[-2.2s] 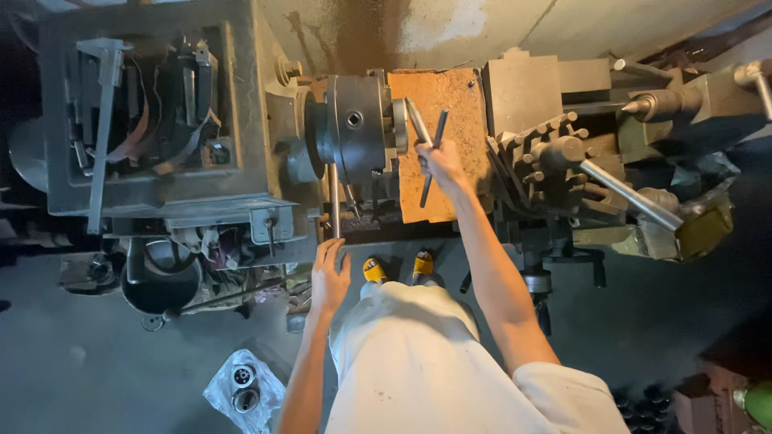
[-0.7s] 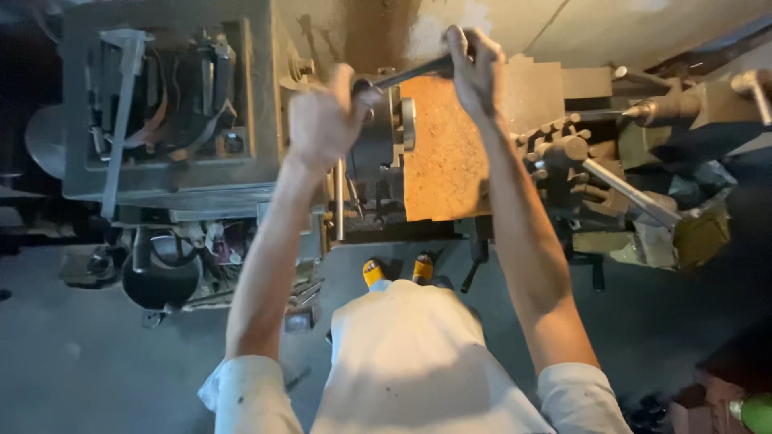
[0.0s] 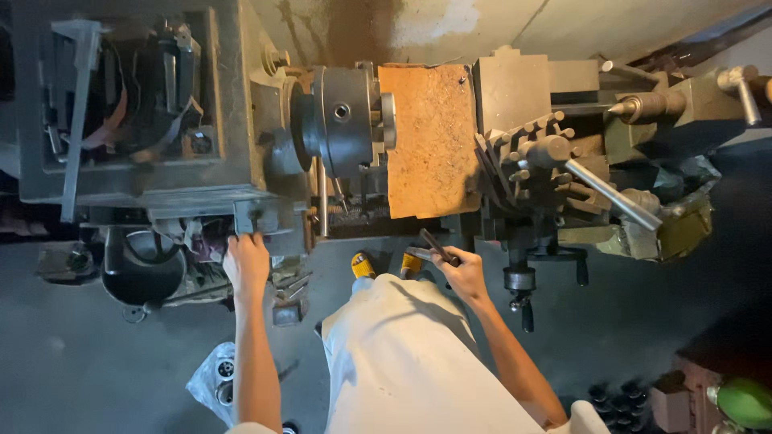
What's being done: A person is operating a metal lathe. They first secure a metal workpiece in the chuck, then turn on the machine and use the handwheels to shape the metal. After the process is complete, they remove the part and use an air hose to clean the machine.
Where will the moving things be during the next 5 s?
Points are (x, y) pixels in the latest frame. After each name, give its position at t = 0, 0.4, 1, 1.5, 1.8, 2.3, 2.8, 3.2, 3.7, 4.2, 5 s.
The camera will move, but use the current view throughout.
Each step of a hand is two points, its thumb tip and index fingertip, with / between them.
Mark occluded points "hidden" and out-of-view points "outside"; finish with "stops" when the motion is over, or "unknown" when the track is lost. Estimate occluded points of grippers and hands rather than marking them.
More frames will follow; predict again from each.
T-handle chuck key: (439, 252) (443, 257) (436, 266) (434, 265) (439, 242) (379, 90) (338, 49) (339, 40) (329, 36) (360, 252) hidden
left hand: (256, 240)/(255, 253) (264, 233)/(269, 243) (266, 243)/(242, 228) (281, 247)/(274, 237) (325, 249)/(327, 240) (294, 164)/(302, 156) (302, 2)/outside (297, 1)/outside (311, 66)/outside (350, 266)/(363, 253) (360, 196)/(354, 189)
right hand: (436, 264)/(432, 259) (441, 271)/(439, 270) (440, 283)/(436, 281) (439, 284)/(434, 280) (435, 258)/(436, 251) (365, 107)/(374, 124) (348, 52)/(350, 56) (391, 71)/(390, 74) (376, 47)/(382, 84) (511, 246)/(506, 244) (583, 376)/(580, 374)

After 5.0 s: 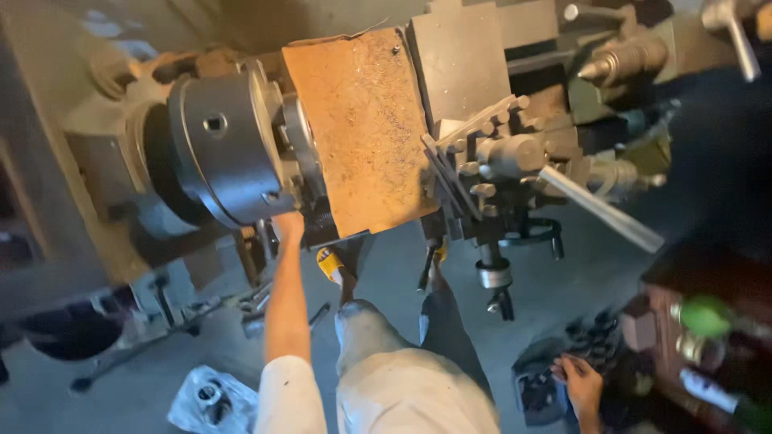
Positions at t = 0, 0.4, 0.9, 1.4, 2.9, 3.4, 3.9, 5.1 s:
silver cross-slide crank: (499, 299) (499, 299) (499, 299) (499, 299) (440, 316) (433, 318) (433, 319) (427, 321)
black carriage handwheel: (531, 233) (531, 233) (518, 238) (493, 245) (476, 250) (471, 248) (468, 253) (466, 253)
left hand: (295, 212)/(286, 204) (199, 340)/(175, 356) (195, 301)/(192, 314) (504, 322)/(470, 310) (472, 320)/(469, 322) (478, 332)/(469, 334) (457, 316)/(453, 317) (424, 326)/(420, 333)
right hand: (563, 361)/(560, 358) (553, 247)/(547, 244) (503, 262)/(501, 266) (521, 262)/(522, 261) (448, 265)/(448, 263) (489, 279)/(494, 283) (452, 289)/(468, 298) (476, 265)/(486, 247)

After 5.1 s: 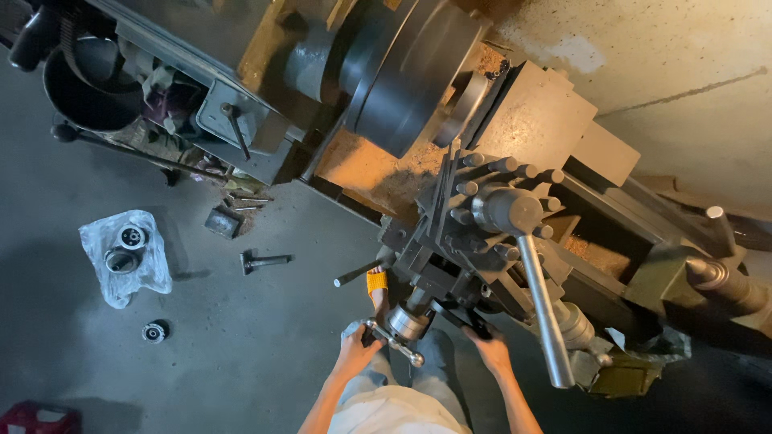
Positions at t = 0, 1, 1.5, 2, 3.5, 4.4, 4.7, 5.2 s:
silver cross-slide crank: (394, 342) (394, 342) (392, 339) (390, 342) (391, 341) (404, 357) (404, 348) (394, 342)
left hand: (383, 345)/(374, 347) (382, 345)/(371, 348) (420, 372)/(414, 374) (372, 350)/(367, 352) (377, 341)/(370, 347) (405, 377)/(406, 379) (420, 378)/(418, 382) (411, 353)/(409, 366)
right hand: (468, 335)/(483, 328) (465, 332)/(489, 331) (467, 336)/(474, 335) (477, 334)/(488, 331) (479, 342)/(482, 341) stops

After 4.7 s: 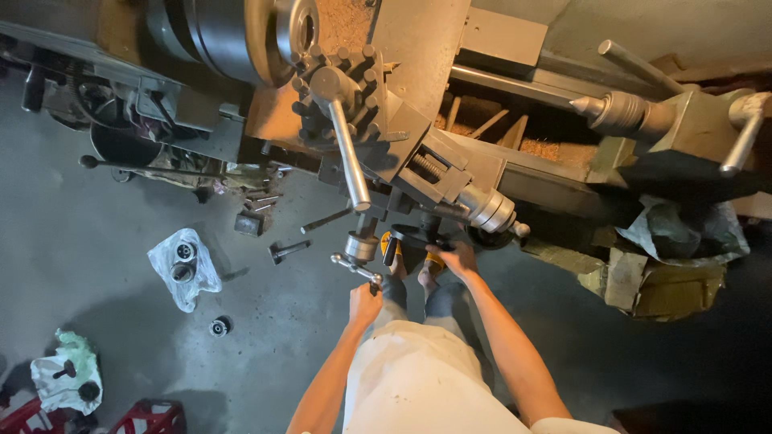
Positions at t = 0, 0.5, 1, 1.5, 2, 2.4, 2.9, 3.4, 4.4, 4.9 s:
left hand: (378, 293)/(379, 298) (373, 276)/(374, 288) (342, 269)/(342, 276) (334, 281)/(336, 293) (371, 293)/(372, 297) (382, 291)/(380, 298) (374, 278)/(374, 286) (350, 269)/(346, 273) (376, 294)/(377, 300) (381, 296)/(377, 299)

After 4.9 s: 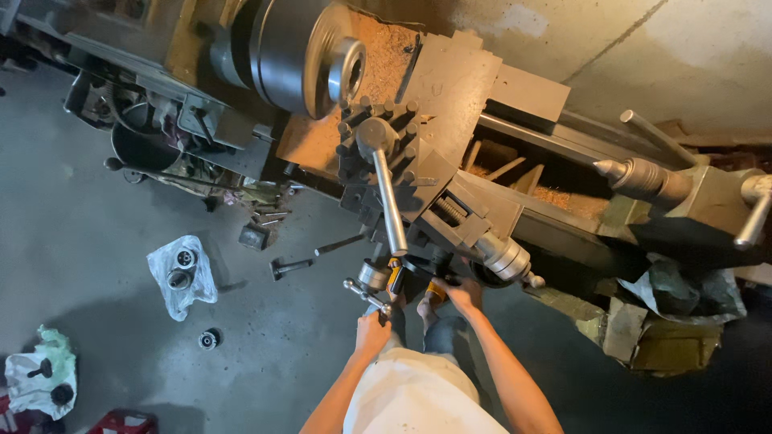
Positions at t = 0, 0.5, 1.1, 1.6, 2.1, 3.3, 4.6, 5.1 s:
left hand: (388, 327)/(385, 330) (345, 304)/(344, 316) (346, 297)/(348, 305) (361, 300)/(357, 304) (346, 304)/(345, 316) (359, 295)/(361, 305) (381, 305)/(380, 315) (345, 307)/(346, 319)

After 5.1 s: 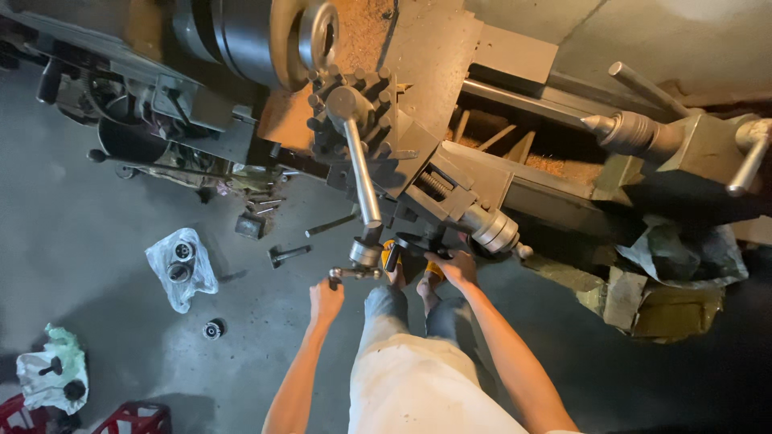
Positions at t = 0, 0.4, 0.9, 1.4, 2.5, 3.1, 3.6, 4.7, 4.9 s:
left hand: (337, 286)/(338, 298) (385, 297)/(382, 304) (357, 296)/(357, 303) (350, 278)/(350, 283) (337, 277)/(340, 287) (383, 293)/(380, 298) (353, 296)/(350, 304) (347, 275)/(348, 283) (354, 276)/(354, 283)

